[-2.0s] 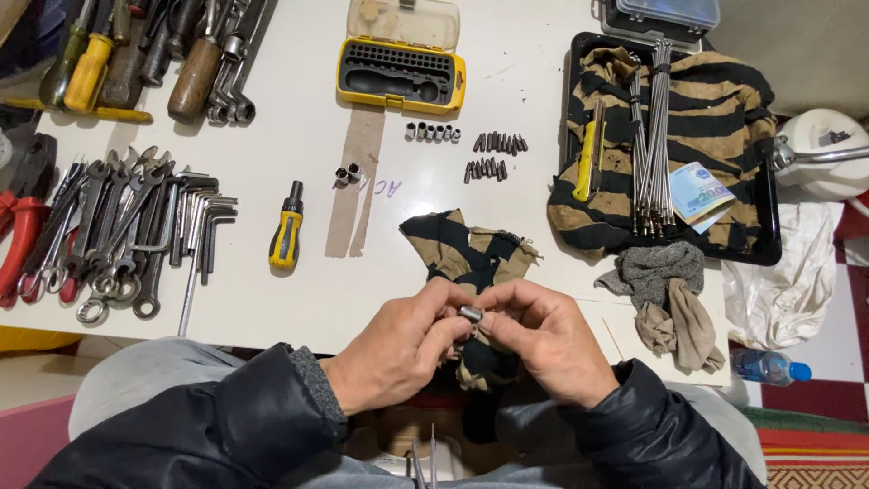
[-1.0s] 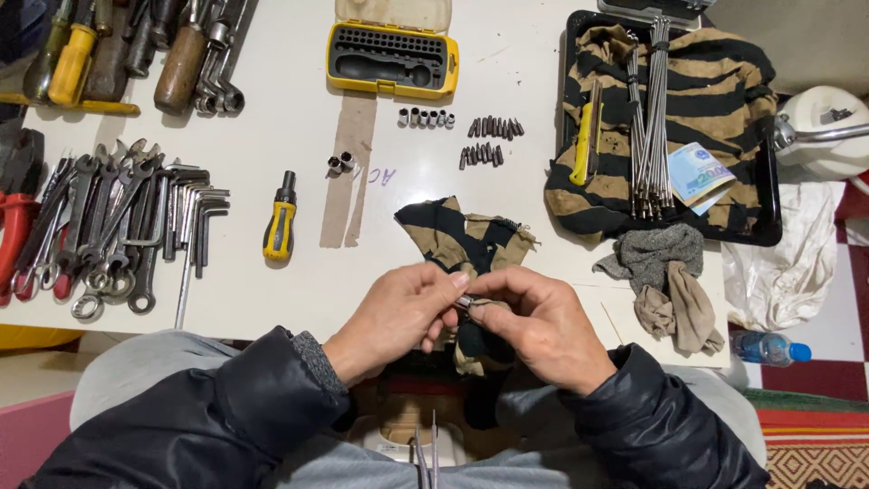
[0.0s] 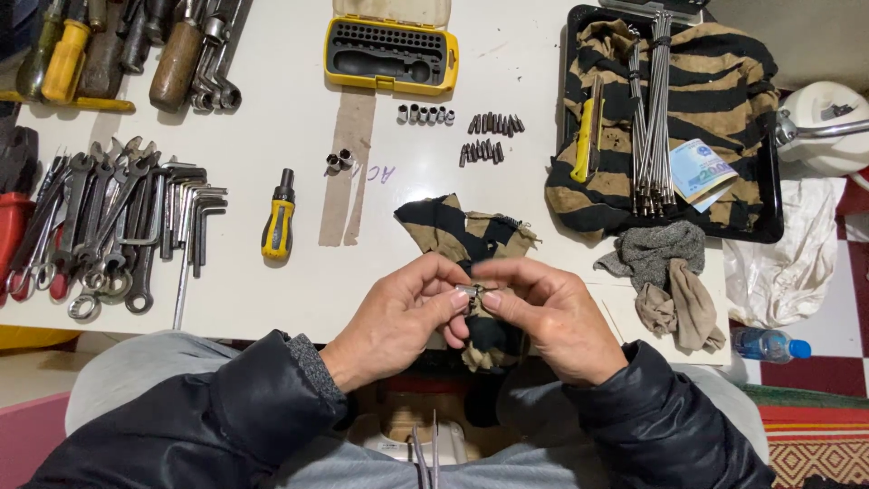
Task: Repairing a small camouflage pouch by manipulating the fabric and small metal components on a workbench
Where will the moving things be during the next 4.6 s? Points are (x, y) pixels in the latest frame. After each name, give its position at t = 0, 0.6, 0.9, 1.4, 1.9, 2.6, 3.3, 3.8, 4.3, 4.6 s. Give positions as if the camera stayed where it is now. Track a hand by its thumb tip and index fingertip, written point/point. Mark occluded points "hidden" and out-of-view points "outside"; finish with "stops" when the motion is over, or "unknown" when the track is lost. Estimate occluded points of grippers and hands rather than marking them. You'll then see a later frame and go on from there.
small silver metal socket: (468, 291) (474, 301) (469, 293) (467, 288) (466, 298) (472, 303) (459, 272) (462, 277) (467, 274) (457, 284)
left hand: (463, 292)/(471, 286) (472, 296)/(457, 316) (470, 293)/(460, 305) (469, 292)/(463, 288) (461, 286)/(461, 314) (469, 295)/(469, 303) (450, 259)/(460, 268) (457, 259)/(463, 286) (460, 260)/(471, 281) (460, 273)/(467, 294)
right hand: (482, 297)/(474, 272) (487, 302)/(482, 303) (484, 297)/(481, 290) (485, 298)/(477, 288) (483, 306)/(473, 302) (478, 306)/(476, 295) (502, 280)/(500, 254) (473, 300)/(474, 264) (503, 270)/(496, 250) (470, 289)/(467, 270)

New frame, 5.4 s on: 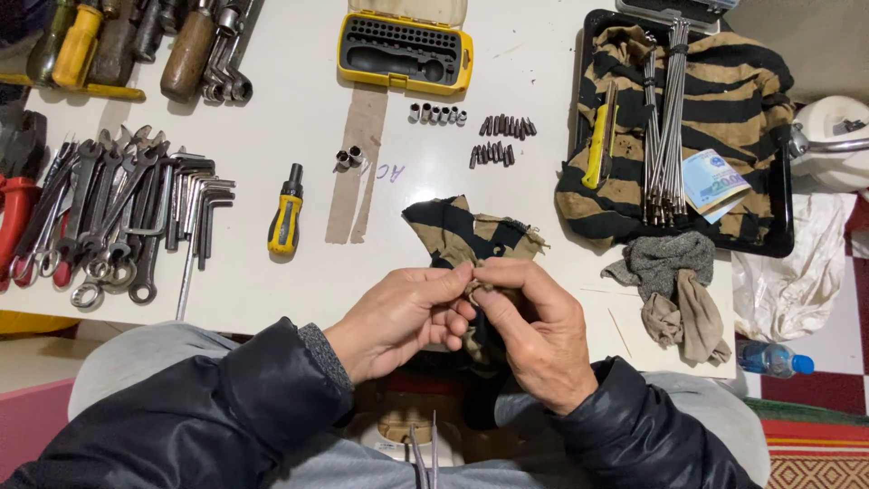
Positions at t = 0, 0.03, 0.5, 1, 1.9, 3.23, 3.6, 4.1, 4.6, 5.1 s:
left hand: (472, 266)/(474, 299) (473, 268)/(474, 300) (477, 275)/(480, 301) (480, 292)/(482, 311) (478, 273)/(483, 302) (481, 282)/(482, 305) (476, 286)/(484, 304) (482, 286)/(488, 310) (478, 278)/(485, 301) (475, 274)/(491, 295)
right hand: (484, 291)/(477, 276) (483, 293)/(477, 278) (480, 295)/(477, 285) (487, 282)/(486, 271) (482, 290)/(487, 274) (491, 281)/(488, 272) (486, 291)/(483, 274) (493, 283)/(492, 277) (480, 292)/(482, 271) (481, 288)/(494, 255)

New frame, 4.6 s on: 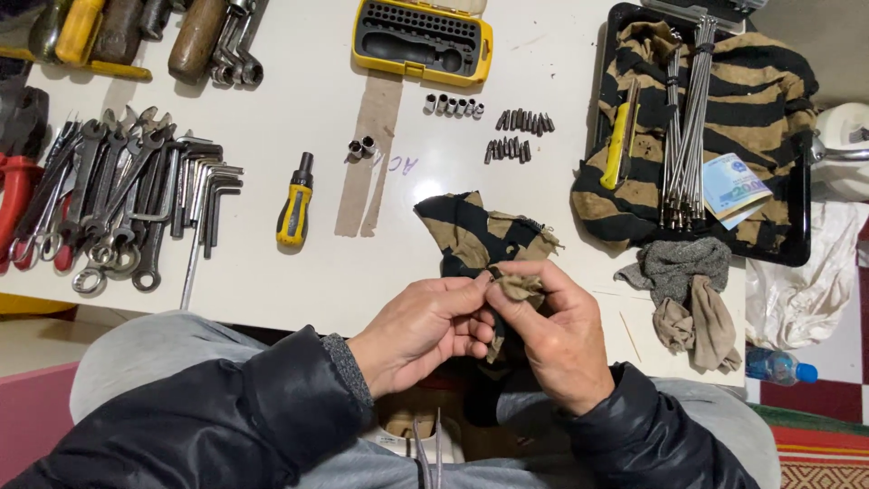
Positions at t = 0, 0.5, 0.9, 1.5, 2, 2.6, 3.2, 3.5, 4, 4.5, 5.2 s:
black and tan striped cloth: (492, 255) (496, 259) (495, 257) (494, 257) (493, 258) (496, 265) (495, 265) (495, 264) (506, 272) (499, 264) (495, 275)
small silver metal socket: hidden (493, 275) hidden hidden hidden hidden hidden hidden (486, 270) (470, 269) hidden
left hand: (492, 279)/(498, 302) (490, 275)/(504, 297) (493, 284)/(498, 307) (485, 276)/(492, 305) (483, 292)/(495, 305) (490, 285)/(476, 309) (489, 295)/(477, 313) (487, 291)/(477, 312) (484, 267)/(472, 276) (469, 259)/(475, 252) (488, 285)/(495, 293)
right hand: (494, 293)/(496, 271) (495, 290)/(508, 256) (509, 297)/(491, 257) (504, 295)/(487, 260) (504, 295)/(494, 277) (509, 307)/(506, 279) (504, 314)/(512, 299) (505, 312)/(512, 292) (527, 273)/(533, 256) (516, 318)/(504, 272) (508, 306)/(493, 275)

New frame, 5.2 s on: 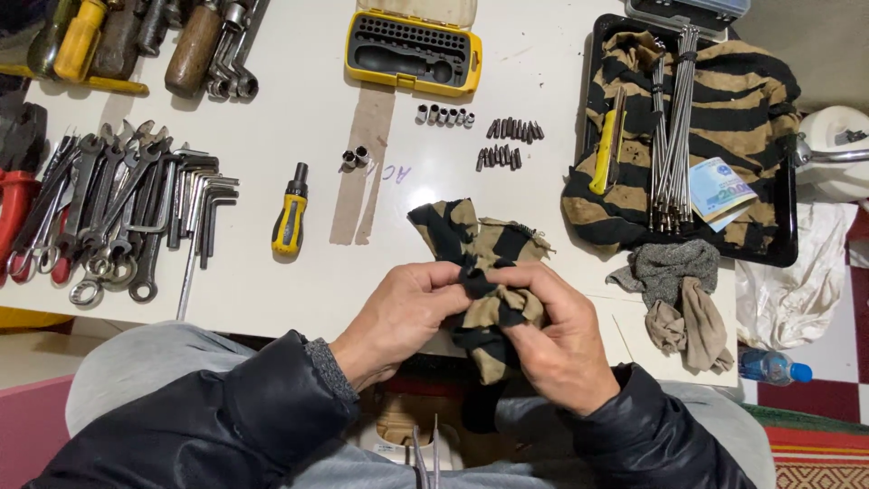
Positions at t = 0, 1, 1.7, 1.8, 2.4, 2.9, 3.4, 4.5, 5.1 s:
black and tan striped cloth: (489, 280) (494, 287) (497, 284) (504, 283) (506, 269) (486, 281) stops
left hand: (482, 290)/(490, 298) (482, 299)/(478, 307) (488, 302)/(475, 304) (479, 285)/(472, 288) (466, 276)/(460, 281) (478, 297)/(470, 300) (480, 294)/(470, 304) (482, 303)/(470, 303) (482, 296)/(484, 287)
right hand: (502, 311)/(487, 280) (508, 306)/(497, 292) (511, 292)/(512, 261) (530, 269)/(527, 259) (536, 275)/(527, 244) (499, 294)/(496, 278) (504, 294)/(506, 285) (505, 301)/(505, 280) (511, 293)/(513, 269)

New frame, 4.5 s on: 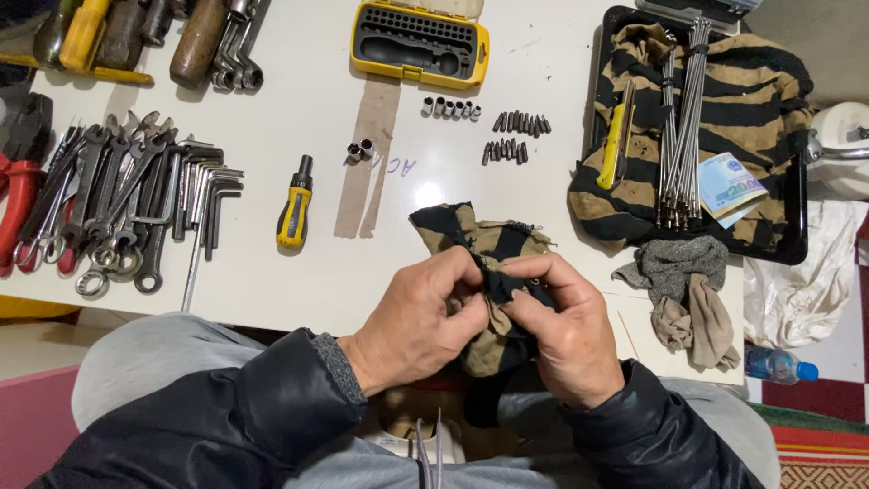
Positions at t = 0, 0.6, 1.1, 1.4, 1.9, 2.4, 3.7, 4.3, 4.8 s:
left hand: (480, 298)/(469, 298) (481, 291)/(483, 282) (474, 298)/(483, 280) (491, 308)/(482, 300) (481, 286)/(476, 292) (478, 297)/(486, 292) (489, 296)/(472, 297) (470, 261)/(483, 262) (481, 281)/(483, 297)
right hand: (504, 297)/(504, 275) (510, 289)/(513, 264) (512, 288)/(514, 278) (512, 285)/(515, 283) (509, 299)/(505, 281) (507, 305)/(497, 289) (509, 308)/(507, 301) (507, 290)/(506, 276) (500, 302)/(502, 296)

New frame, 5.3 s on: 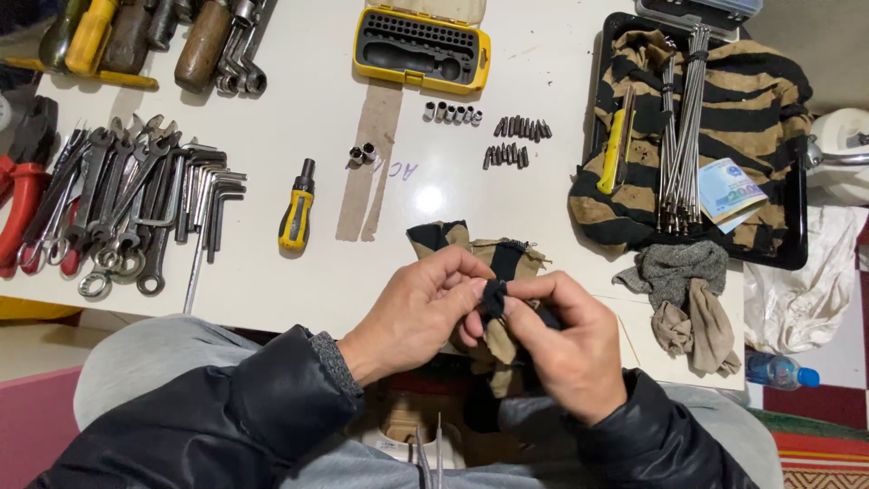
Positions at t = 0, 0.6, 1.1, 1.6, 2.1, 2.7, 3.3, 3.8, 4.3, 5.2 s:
left hand: (484, 287)/(491, 289) (490, 294)/(496, 301) (489, 296)/(482, 312) (485, 288)/(469, 310) (483, 283)/(481, 298) (484, 295)/(482, 293) (485, 285)/(474, 297) (485, 303)/(481, 305) (489, 285)/(467, 305) (485, 294)/(492, 287)
right hand: (505, 306)/(508, 296) (507, 312)/(509, 304) (498, 323)/(498, 328) (501, 320)/(496, 324) (497, 308)/(496, 296) (501, 309)/(502, 297) (501, 312)/(505, 293) (504, 314)/(513, 290) (507, 324)/(510, 308) (510, 303)/(501, 283)

